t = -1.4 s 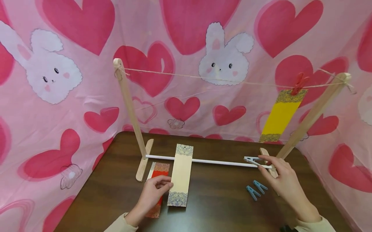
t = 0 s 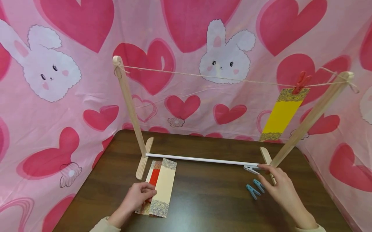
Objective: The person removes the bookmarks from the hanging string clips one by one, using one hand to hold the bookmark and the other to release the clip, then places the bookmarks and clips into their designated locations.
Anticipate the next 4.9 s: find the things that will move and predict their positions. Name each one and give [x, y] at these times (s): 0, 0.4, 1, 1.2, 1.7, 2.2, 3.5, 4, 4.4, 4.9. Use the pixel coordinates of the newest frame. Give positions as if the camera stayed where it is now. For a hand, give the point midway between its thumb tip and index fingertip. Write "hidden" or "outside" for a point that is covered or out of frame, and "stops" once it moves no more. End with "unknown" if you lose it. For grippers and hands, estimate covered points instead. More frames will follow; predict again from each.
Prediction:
white clothespin: [252, 169] [251, 170] [251, 171] [251, 172] [252, 174] [248, 182] [247, 192] stops
left hand: [155, 194] [154, 196] [151, 195] [150, 196] [150, 195] [149, 195] [154, 177] [155, 173] [158, 171] [159, 170]
right hand: [260, 174] [260, 174] [260, 176] [260, 176] [261, 178] [255, 185] [250, 198] [250, 202] [250, 203] [250, 194]

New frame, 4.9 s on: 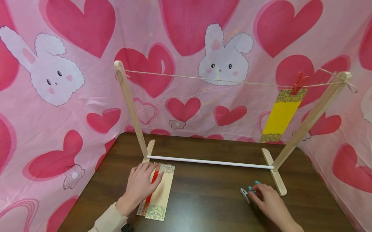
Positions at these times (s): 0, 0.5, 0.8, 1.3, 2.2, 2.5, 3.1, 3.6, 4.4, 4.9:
left hand: [160, 171] [164, 168] [170, 165] [183, 161] [211, 154] [218, 151] [230, 147] [240, 141] [256, 126] [266, 124]
right hand: [251, 195] [256, 187] [261, 183] [269, 174] [286, 161] [291, 151] [298, 136] [305, 123] [316, 93] [315, 77]

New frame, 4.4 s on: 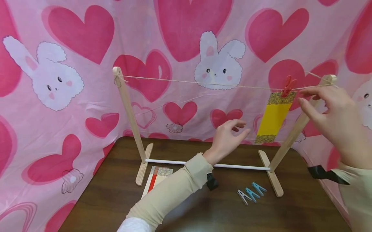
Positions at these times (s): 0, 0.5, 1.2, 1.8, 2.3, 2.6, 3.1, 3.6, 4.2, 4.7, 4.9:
yellow bookmark with patterned ends: [274, 118] [274, 118] [275, 118] [276, 119] [272, 120] [272, 120] [272, 119] [269, 120] [267, 120] [262, 122] [261, 123]
red clothespin: [288, 86] [288, 86] [288, 86] [288, 87] [288, 88] [288, 88] [289, 89] [291, 85] [297, 82] [299, 84] [301, 86]
left hand: [250, 127] [259, 126] [264, 127] [267, 129] [262, 127] [262, 127] [263, 126] [261, 126] [259, 126] [254, 128] [253, 129]
right hand: [304, 95] [302, 80] [296, 76] [295, 77] [295, 80] [295, 81] [297, 82] [302, 76] [307, 74] [310, 76] [312, 79]

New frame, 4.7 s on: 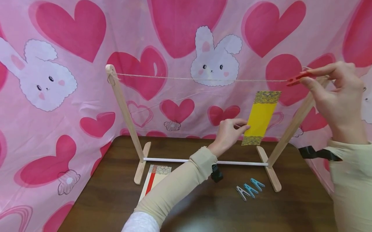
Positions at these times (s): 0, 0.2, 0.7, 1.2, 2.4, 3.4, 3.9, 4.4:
yellow bookmark with patterned ends: [260, 119] [258, 120] [256, 124] [253, 128] [248, 140] [235, 151] [229, 157] [225, 161]
red clothespin: [297, 79] [299, 82] [297, 91] [293, 100] [285, 116] [277, 131] [266, 137] [262, 141]
left hand: [252, 125] [250, 126] [248, 129] [244, 135] [239, 147] [227, 158] [221, 163] [217, 168]
right hand: [307, 71] [309, 74] [310, 86] [304, 99] [295, 115] [282, 125] [277, 136] [272, 144]

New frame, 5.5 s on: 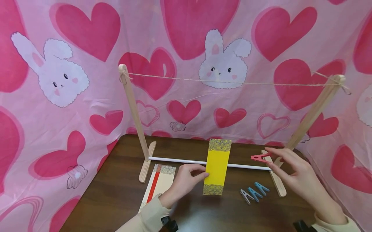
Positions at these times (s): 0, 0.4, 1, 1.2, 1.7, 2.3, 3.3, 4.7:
yellow bookmark with patterned ends: [217, 168] [210, 169] [201, 171] [198, 172] [190, 173] [182, 176] [171, 184] [165, 191]
red clothespin: [260, 158] [258, 162] [254, 168] [253, 170] [252, 173] [251, 176] [248, 183] [244, 185]
left hand: [210, 175] [203, 177] [195, 178] [192, 179] [184, 180] [174, 182] [163, 189] [159, 194]
right hand: [267, 158] [265, 164] [263, 171] [262, 173] [261, 177] [259, 180] [255, 186] [251, 188]

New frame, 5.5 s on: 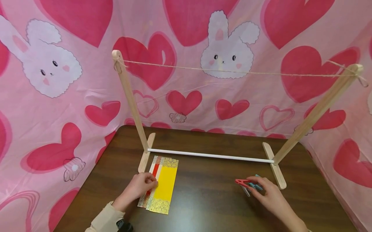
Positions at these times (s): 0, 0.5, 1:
left hand: [156, 186] [159, 179] [160, 177]
right hand: [249, 187] [243, 191] [240, 196]

